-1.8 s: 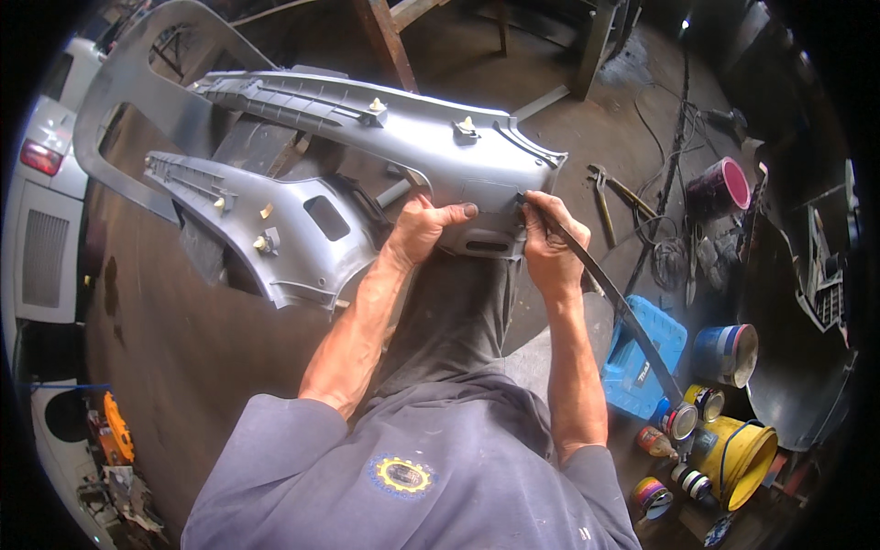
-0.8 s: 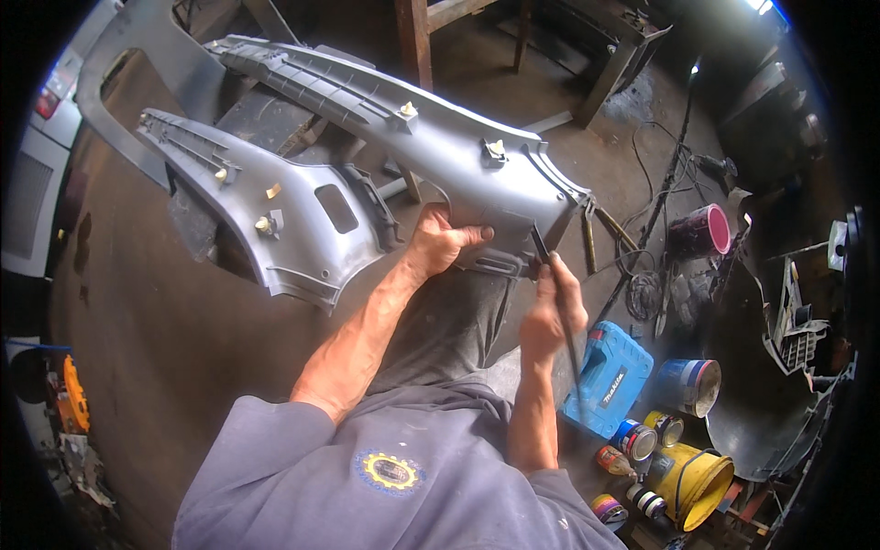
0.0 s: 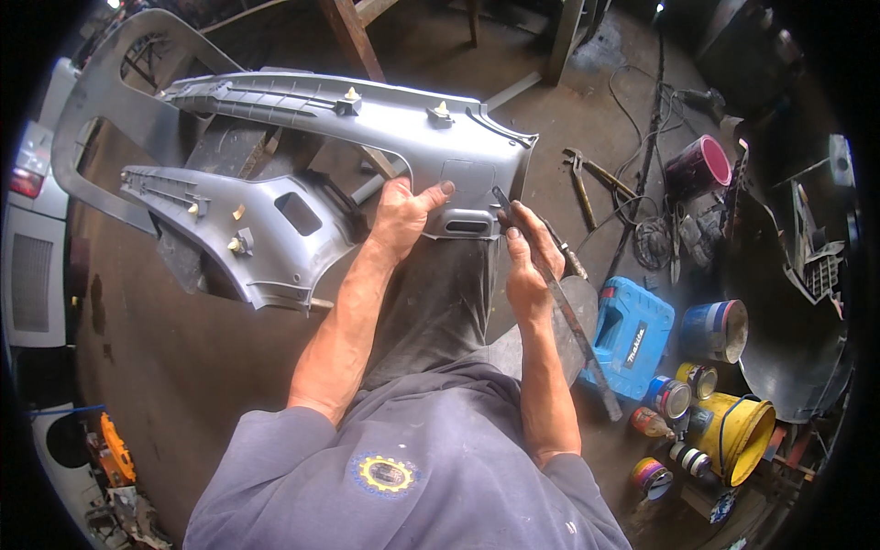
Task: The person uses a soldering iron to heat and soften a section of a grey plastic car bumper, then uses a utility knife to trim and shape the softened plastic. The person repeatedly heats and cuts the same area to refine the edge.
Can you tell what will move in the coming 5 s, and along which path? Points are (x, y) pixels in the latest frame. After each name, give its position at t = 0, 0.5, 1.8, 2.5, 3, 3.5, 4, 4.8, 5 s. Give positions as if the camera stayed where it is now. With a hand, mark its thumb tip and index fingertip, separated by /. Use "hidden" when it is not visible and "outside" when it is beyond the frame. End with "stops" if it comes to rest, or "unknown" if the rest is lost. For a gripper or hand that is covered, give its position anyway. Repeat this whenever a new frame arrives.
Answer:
long thin metal hacksaw blade: (565, 305) (561, 304) (597, 319) (529, 282) (579, 263) (590, 236) (595, 202) (528, 297) (514, 295)
left hand: (452, 187)/(449, 186) (450, 192)/(449, 184) (420, 187)/(426, 181) (445, 193)/(442, 192) (448, 190)/(448, 182) (451, 183)/(453, 188) (455, 183)/(454, 184) (461, 194)/(463, 189) (463, 196)/(466, 190)
right hand: (514, 234)/(516, 204) (514, 225)/(510, 204) (547, 271)/(543, 262) (482, 221)/(486, 204) (483, 188)/(478, 176) (471, 175)/(467, 166) (473, 174)/(465, 168) (481, 206)/(488, 195) (479, 207)/(486, 194)

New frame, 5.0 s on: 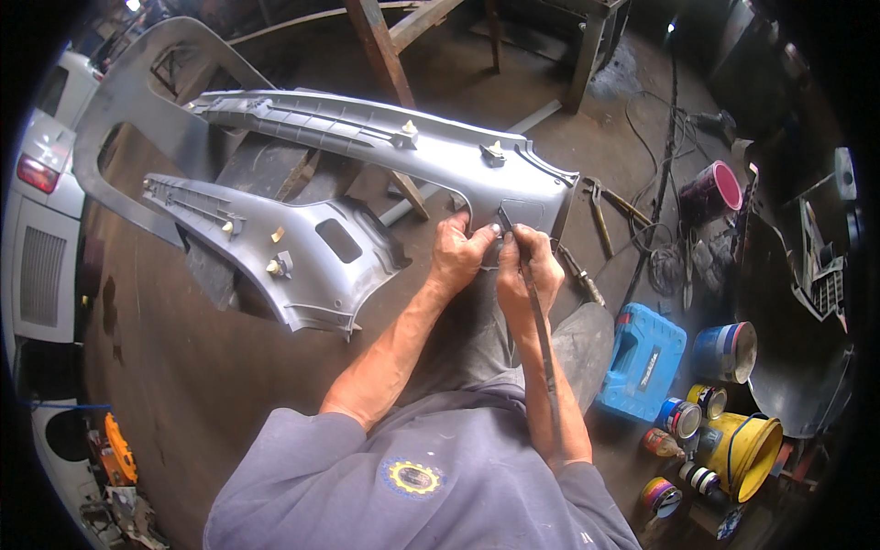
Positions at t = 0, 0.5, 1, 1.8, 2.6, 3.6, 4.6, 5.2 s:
long thin metal hacksaw blade: (540, 323) (615, 239) (566, 313) (576, 332) (594, 312) (628, 246) (590, 346) (564, 331)
left hand: (493, 227)/(494, 221) (493, 228)/(492, 220) (497, 225)/(497, 219) (471, 230)/(477, 227) (493, 219)/(490, 223) (498, 208)/(492, 220) (495, 216)/(502, 210) (493, 218)/(498, 205)
right hand: (510, 240)/(516, 228) (517, 205)/(517, 202) (514, 233)/(518, 224) (515, 252)/(518, 240) (516, 227)/(508, 211) (517, 200)/(511, 196) (540, 252)/(541, 226) (512, 231)/(515, 215)

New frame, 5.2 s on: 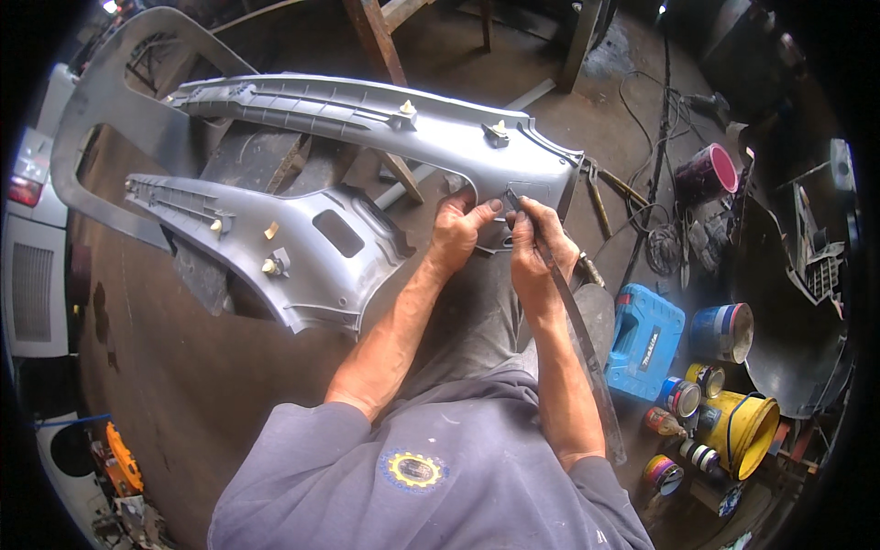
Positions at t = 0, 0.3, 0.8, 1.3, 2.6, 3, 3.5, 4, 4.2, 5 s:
long grey plastic car trim panel: (417, 132) (416, 132) (417, 135) (412, 137) (396, 132) (403, 131) (402, 130) (408, 133) stops
long thin metal hacksaw blade: (576, 319) (579, 308) (634, 164) (620, 191) (630, 314) (620, 356) (537, 337) (577, 319) (563, 310) (569, 305)
left hand: (499, 203)/(503, 190) (501, 204)/(505, 193) (496, 203)/(488, 208) (487, 204)/(484, 210) (479, 196)/(476, 195) (477, 202)/(483, 201) (488, 216)/(487, 200) (494, 221)/(491, 203) (495, 221)/(485, 199) (496, 215)/(488, 190)
right hand: (521, 218)/(523, 201) (519, 208)/(519, 193) (528, 180)/(519, 175) (513, 185)/(505, 175) (594, 241)/(591, 225) (587, 290)/(588, 270) (516, 252)/(514, 234) (512, 234)/(504, 212) (508, 229)/(503, 210) (518, 219)/(517, 218)

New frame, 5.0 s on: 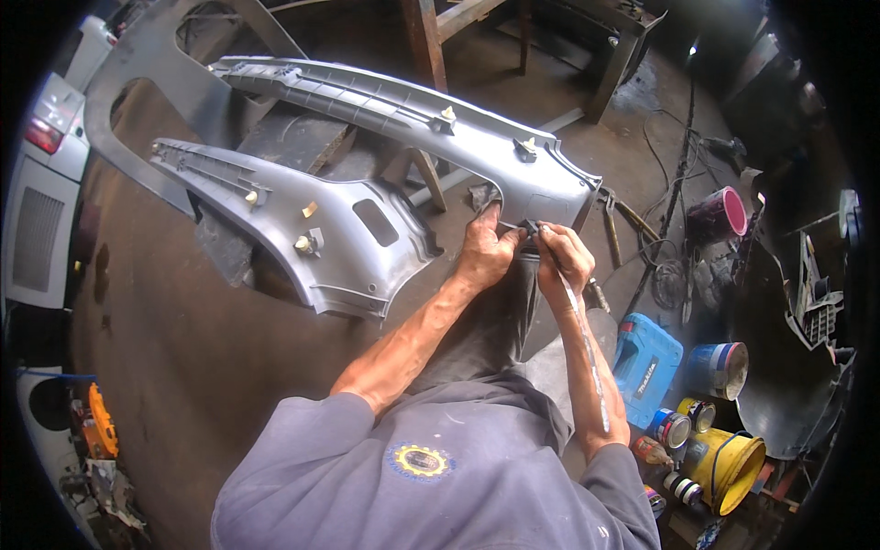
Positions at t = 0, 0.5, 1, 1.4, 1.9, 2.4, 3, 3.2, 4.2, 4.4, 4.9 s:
long thin metal hacksaw blade: (580, 320) (585, 223) (644, 298) (614, 353) (603, 332) (566, 324) (560, 324) (577, 321) (604, 302) (596, 285) (585, 273)
right hand: (542, 235)/(542, 234) (534, 224)/(539, 220) (600, 241)/(606, 243) (567, 271)/(573, 262) (555, 262)/(560, 237) (533, 246)/(538, 225) (537, 237)/(539, 217) (536, 231)/(535, 214) (554, 233)/(543, 218) (553, 236)/(551, 226) (548, 236)/(541, 207)

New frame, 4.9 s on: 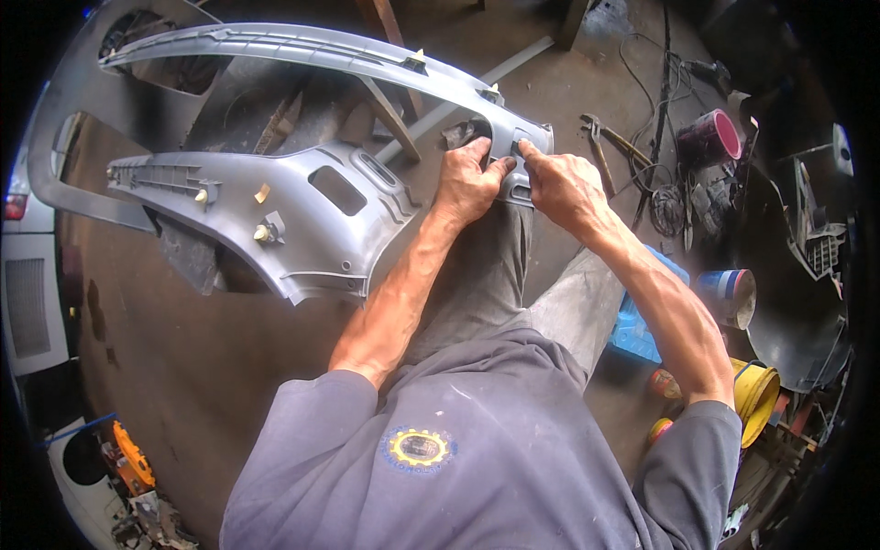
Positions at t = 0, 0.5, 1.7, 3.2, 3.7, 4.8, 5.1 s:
long thin metal hacksaw blade: (582, 210) (569, 199) (634, 275) (617, 252) (624, 186) (625, 258) (577, 244)
right hand: (535, 173)/(523, 142) (526, 167)/(518, 155) (592, 232)/(589, 212) (534, 181)/(537, 179) (529, 172)/(535, 171) (577, 228)/(575, 211) (542, 193)/(543, 173)

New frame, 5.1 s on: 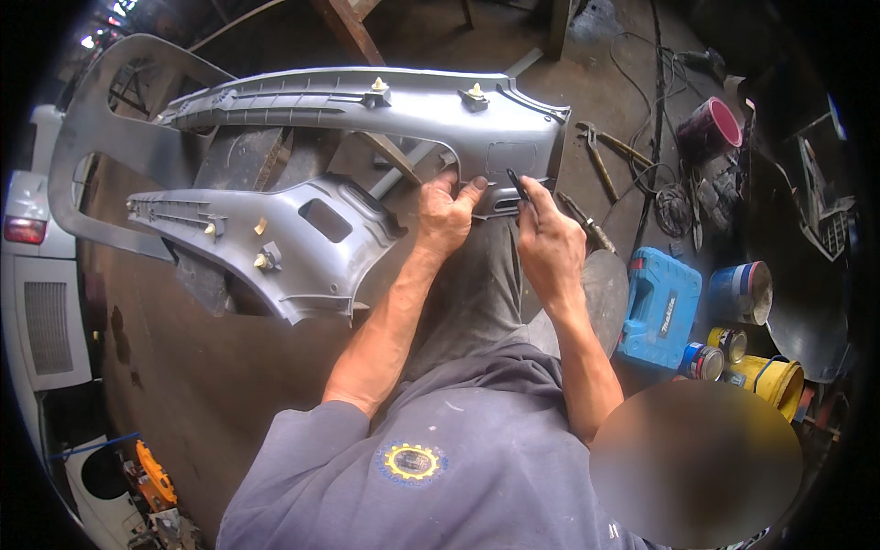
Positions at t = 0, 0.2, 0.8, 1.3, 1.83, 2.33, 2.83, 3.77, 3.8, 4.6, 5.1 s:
long grey plastic car trim panel: (390, 110) (394, 109) (396, 106) (395, 108) (395, 106) (391, 109) (397, 106) (391, 113) (387, 113) (375, 137) (370, 146)
long thin metal hacksaw blade: (567, 254) (565, 266) (546, 247) (573, 236) (592, 223) (576, 224) (588, 191) (669, 175) (694, 174) (659, 220) (644, 238)
left hand: (482, 180)/(478, 179) (487, 177)/(480, 179) (486, 180)/(481, 178) (483, 181)/(480, 175) (483, 182)/(480, 176) (484, 176)/(478, 174) (483, 181)/(478, 178) (482, 180)/(474, 179) (478, 181)/(471, 179) (490, 197)/(484, 187) (477, 258)/(435, 220)
right hand: (527, 206)/(527, 186) (512, 197)/(512, 177) (511, 194)/(510, 175) (511, 183)/(508, 170) (505, 178)/(509, 176) (498, 176)/(503, 175) (500, 175)/(501, 172) (565, 156)/(560, 153) (588, 145)/(581, 143) (571, 215)/(566, 203) (630, 252)/(625, 240)

